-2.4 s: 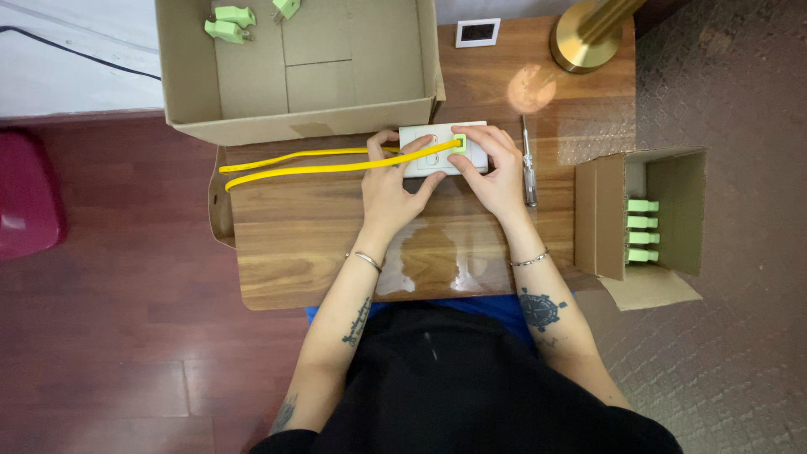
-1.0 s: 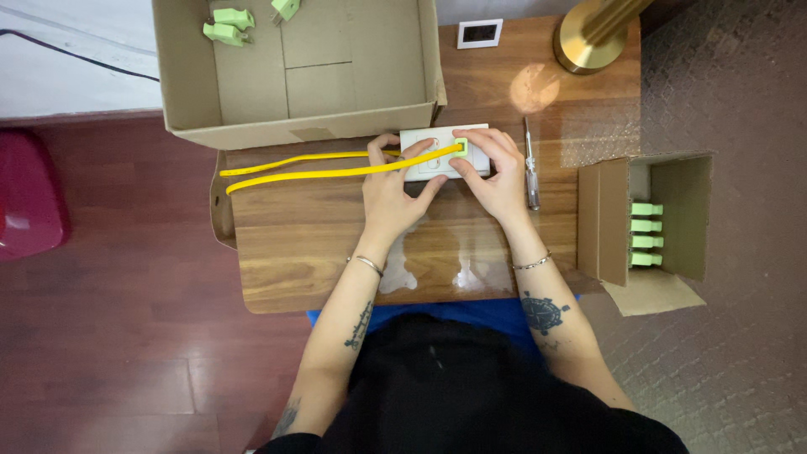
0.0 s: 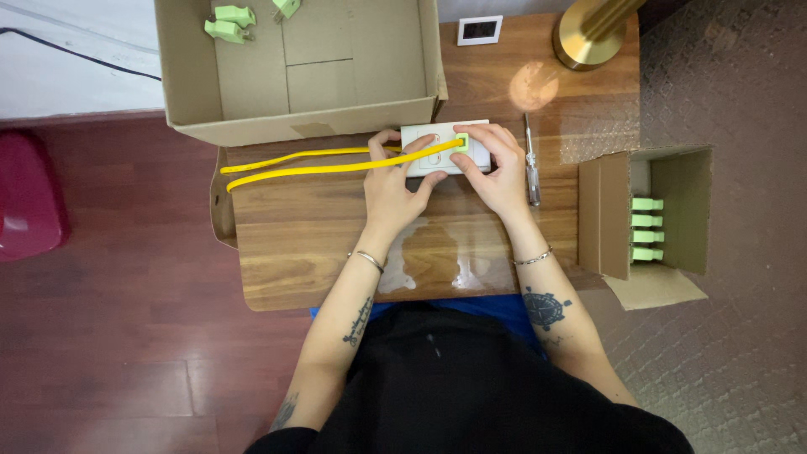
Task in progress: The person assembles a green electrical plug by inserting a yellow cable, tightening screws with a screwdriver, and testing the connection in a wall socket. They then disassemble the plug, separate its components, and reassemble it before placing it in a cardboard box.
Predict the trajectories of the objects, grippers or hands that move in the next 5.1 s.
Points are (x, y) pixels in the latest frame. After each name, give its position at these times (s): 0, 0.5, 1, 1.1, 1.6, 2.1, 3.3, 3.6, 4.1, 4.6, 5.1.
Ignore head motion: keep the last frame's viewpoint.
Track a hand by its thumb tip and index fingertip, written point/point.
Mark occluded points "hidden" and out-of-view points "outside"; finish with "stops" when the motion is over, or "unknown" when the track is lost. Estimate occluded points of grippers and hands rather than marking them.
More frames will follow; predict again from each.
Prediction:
left hand: (448, 173)/(433, 136) (449, 174)/(434, 135) (448, 174)/(434, 136) (449, 174)/(434, 136) (447, 174)/(432, 137) (448, 174)/(433, 137) (449, 174)/(434, 136) (450, 173)/(436, 135) (449, 174)/(437, 137) (450, 174)/(440, 135) (435, 156)/(418, 133)

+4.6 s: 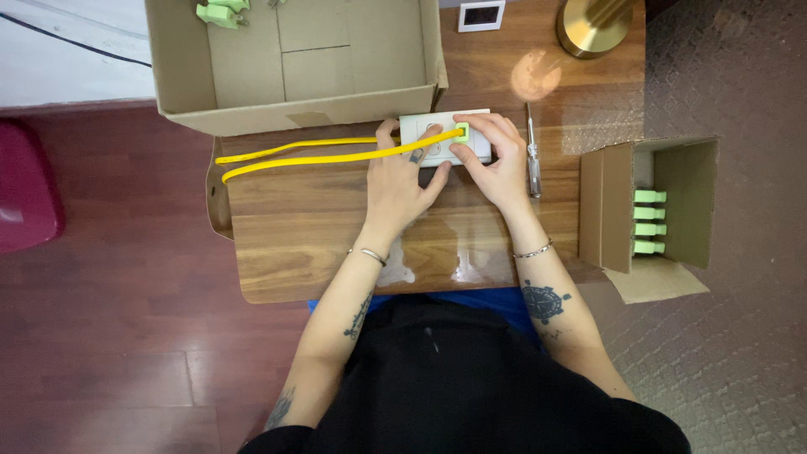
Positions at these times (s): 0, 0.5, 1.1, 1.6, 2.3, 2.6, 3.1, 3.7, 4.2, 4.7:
left hand: (449, 165)/(439, 125) (434, 147)/(416, 123) (437, 147)/(407, 124) (440, 145)/(406, 123) (453, 161)/(419, 121) (457, 168)/(428, 118) stops

